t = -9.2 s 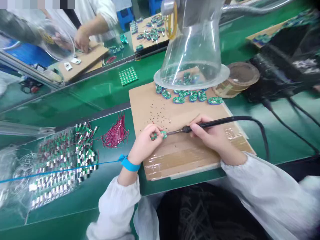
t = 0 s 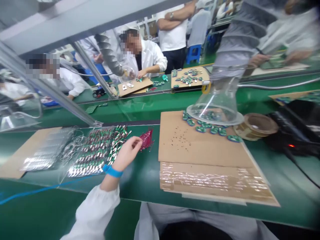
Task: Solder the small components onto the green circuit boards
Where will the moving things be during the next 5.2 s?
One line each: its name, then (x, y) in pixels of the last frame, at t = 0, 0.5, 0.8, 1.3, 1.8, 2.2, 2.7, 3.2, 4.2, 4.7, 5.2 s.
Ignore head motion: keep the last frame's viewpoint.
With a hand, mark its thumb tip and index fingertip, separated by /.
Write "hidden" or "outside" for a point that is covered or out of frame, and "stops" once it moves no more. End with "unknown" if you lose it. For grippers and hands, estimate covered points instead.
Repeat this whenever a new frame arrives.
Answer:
black soldering iron: hidden outside outside (225, 150) (200, 157) (195, 166) (198, 155) (216, 156) stops
small green circuit board: hidden hidden hidden hidden (188, 156) (186, 164) (184, 150) stops
short red wire: hidden hidden hidden hidden hidden (168, 147) (176, 149) (181, 146) stops
left hand: (142, 145)/(144, 146) (147, 134)/(146, 135) (144, 135)/(143, 134) (143, 135)/(143, 136) (147, 137)/(148, 138) (168, 150)/(168, 152) (176, 151)/(175, 153) (179, 151)/(178, 154) stops

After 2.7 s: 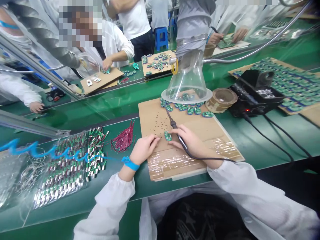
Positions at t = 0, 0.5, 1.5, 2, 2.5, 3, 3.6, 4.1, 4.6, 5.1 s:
black soldering iron: (180, 138) (195, 134) (195, 135) (196, 135) (196, 134) (198, 133) (176, 134) (175, 138) (181, 134) (182, 137)
short red wire: (159, 137) (164, 133) (165, 134) (165, 134) (165, 134) (165, 134) (157, 132) (160, 131) (163, 131) (163, 130)
small silver component with wire leads: hidden hidden hidden hidden hidden hidden hidden hidden (129, 129) (160, 137)
left hand: (160, 140)/(159, 142) (163, 139)/(162, 142) (163, 139)/(163, 142) (163, 139)/(163, 143) (163, 139)/(163, 143) (163, 139)/(163, 143) (128, 127)/(126, 121) (96, 134)/(91, 132) (133, 123)/(133, 123) (167, 138)/(166, 138)
right hand: (171, 141)/(169, 133) (185, 133)/(189, 129) (187, 135)/(187, 135) (187, 135)/(188, 136) (186, 134)/(187, 135) (191, 131)/(192, 132) (171, 136)/(166, 132) (170, 140)/(166, 135) (174, 135)/(170, 130) (170, 138)/(169, 134)

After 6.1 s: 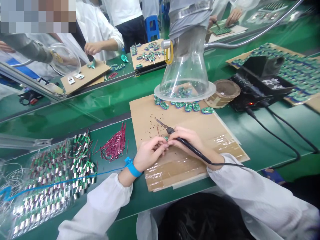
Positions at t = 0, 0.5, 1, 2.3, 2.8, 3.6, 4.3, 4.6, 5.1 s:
black soldering iron: (184, 142) (184, 142) (184, 142) (183, 143) (191, 136) (200, 134) (205, 135) stops
left hand: (167, 146)/(167, 145) (166, 143)/(165, 144) (166, 145)/(165, 145) (165, 144)/(163, 145) (161, 139)/(160, 140) (162, 140)/(162, 141) stops
right hand: (169, 142)/(169, 143) (168, 142)/(168, 144) (168, 143)/(169, 142) (168, 143)/(169, 143) (179, 136)/(177, 133) (187, 134)/(186, 130) (192, 132)/(193, 136) stops

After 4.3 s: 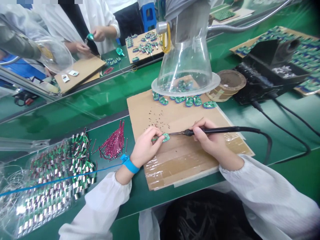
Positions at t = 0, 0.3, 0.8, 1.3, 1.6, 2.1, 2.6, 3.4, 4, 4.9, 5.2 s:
black soldering iron: (207, 131) (207, 131) (206, 131) (205, 131) (205, 130) (205, 130) (205, 129) (201, 131) (206, 131) (213, 129) (213, 127)
right hand: (193, 128)/(194, 132) (192, 129)/(194, 132) (192, 128)/(193, 132) (192, 128)/(193, 131) (192, 127)/(193, 131) (192, 127)/(192, 131) (190, 128)/(191, 130) (188, 130)/(190, 123) (193, 130)/(194, 133) (201, 125)/(201, 129) (200, 122)/(201, 128)

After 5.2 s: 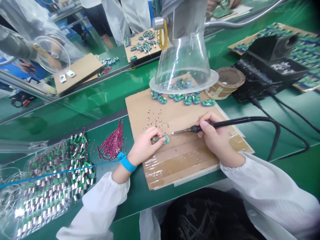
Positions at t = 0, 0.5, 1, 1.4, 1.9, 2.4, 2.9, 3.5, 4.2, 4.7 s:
black soldering iron: (213, 125) (210, 127) (206, 129) (207, 131) (209, 128) (207, 129) (207, 130) (206, 131) stops
right hand: (200, 120)/(201, 126) (196, 123)/(198, 130) (192, 126)/(193, 131) (193, 127)/(195, 132) (195, 124)/(197, 130) (194, 126)/(196, 132) (193, 127)/(196, 132) (192, 128)/(194, 133) (190, 129)/(192, 134) (189, 130)/(191, 134)

